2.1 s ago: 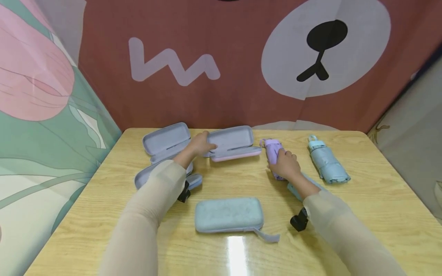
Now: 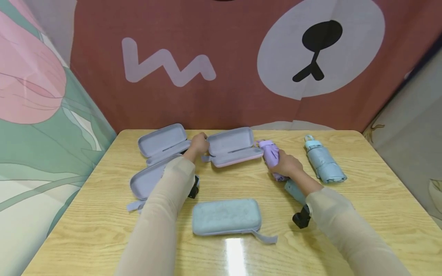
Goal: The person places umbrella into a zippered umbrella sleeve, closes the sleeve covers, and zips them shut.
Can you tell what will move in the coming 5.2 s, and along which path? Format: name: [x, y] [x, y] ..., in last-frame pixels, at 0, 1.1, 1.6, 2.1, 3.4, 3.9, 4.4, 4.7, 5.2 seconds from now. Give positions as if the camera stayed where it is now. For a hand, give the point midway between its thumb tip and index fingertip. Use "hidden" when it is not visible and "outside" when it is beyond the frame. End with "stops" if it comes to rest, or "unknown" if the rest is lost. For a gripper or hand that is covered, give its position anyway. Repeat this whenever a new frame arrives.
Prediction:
pink zippered umbrella case: [234, 148] [232, 151] [231, 151] [234, 152] [239, 155] stops
purple folded umbrella: [274, 159] [274, 155] [265, 159] [261, 162] [249, 162] [246, 162] [241, 162] [240, 162] [237, 162]
left hand: [208, 140] [207, 138] [208, 137] [213, 136] [218, 138] stops
right hand: [277, 160] [283, 156] [277, 161] [273, 163] [261, 160] [258, 161] [253, 161] [251, 161] [248, 160]

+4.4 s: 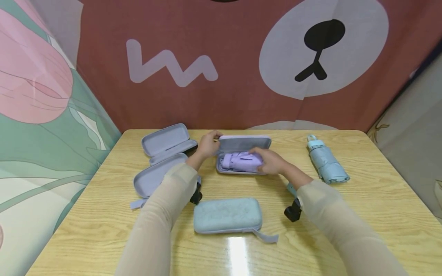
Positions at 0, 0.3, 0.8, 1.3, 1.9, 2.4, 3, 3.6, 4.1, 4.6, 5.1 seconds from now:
pink zippered umbrella case: [243, 155] [243, 155] [241, 155] [240, 155] [241, 156] [241, 156] [240, 159] [240, 161] [241, 161] stops
left hand: [223, 138] [223, 139] [220, 139] [219, 138] [222, 141] [225, 140] [224, 148] [225, 154] [229, 157] stops
right hand: [255, 161] [253, 160] [250, 160] [248, 161] [264, 153] [267, 143] [266, 143] [261, 151] [260, 156] [260, 154] [248, 151]

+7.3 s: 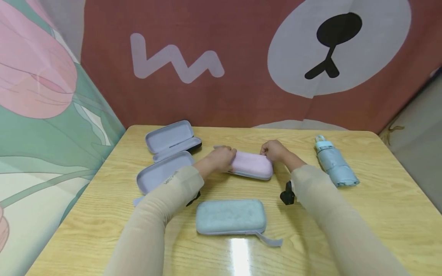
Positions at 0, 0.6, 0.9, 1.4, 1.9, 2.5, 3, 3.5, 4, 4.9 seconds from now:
pink zippered umbrella case: [247, 165] [246, 163] [243, 161] [241, 158] [241, 157] [240, 158] [241, 158] [241, 158] [242, 158] [238, 151]

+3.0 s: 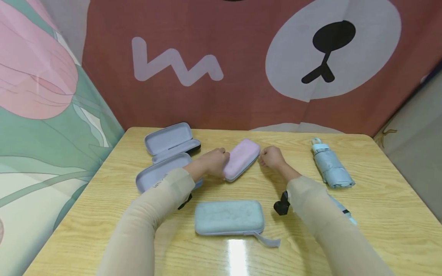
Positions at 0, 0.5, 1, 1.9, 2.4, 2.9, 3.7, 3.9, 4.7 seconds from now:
pink zippered umbrella case: [240, 159] [240, 160] [240, 160] [237, 153] [235, 152] [234, 154] [234, 161] [234, 163] [241, 177]
left hand: [230, 169] [237, 170] [238, 169] [241, 163] [246, 161] [248, 164] [249, 167] [248, 168] [241, 175]
right hand: [263, 158] [262, 158] [261, 161] [252, 168] [253, 170] [256, 170] [263, 170] [265, 170] [270, 178]

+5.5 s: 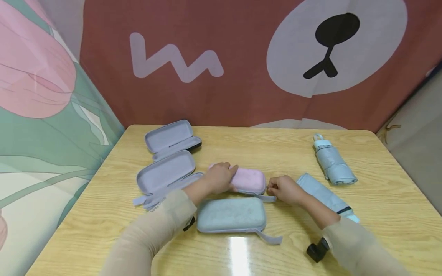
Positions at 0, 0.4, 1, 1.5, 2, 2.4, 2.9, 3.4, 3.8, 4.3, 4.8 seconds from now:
left hand: [240, 178] [240, 179] [240, 179] [238, 179] [225, 181] [206, 178] [187, 178] [168, 179] [155, 176] [143, 173] [141, 176]
right hand: [271, 192] [267, 197] [265, 200] [263, 200] [281, 192] [298, 193] [315, 196] [321, 199] [321, 201] stops

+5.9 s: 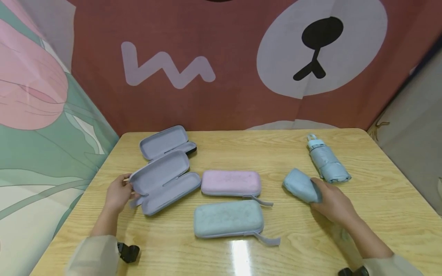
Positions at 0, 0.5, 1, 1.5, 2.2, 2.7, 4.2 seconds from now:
blue-gray zippered umbrella case: [164, 182] [167, 177] [169, 172] [173, 164] [184, 157] [198, 152] [232, 150]
light blue folded umbrella with dark strap: [314, 195] [310, 189] [303, 183] [298, 178] [283, 170] [274, 162] [247, 157]
left hand: [133, 180] [134, 172] [136, 164] [142, 158] [155, 150] [171, 142] [208, 134]
right hand: [315, 192] [312, 186] [303, 181] [298, 177] [283, 168] [275, 161] [247, 155]

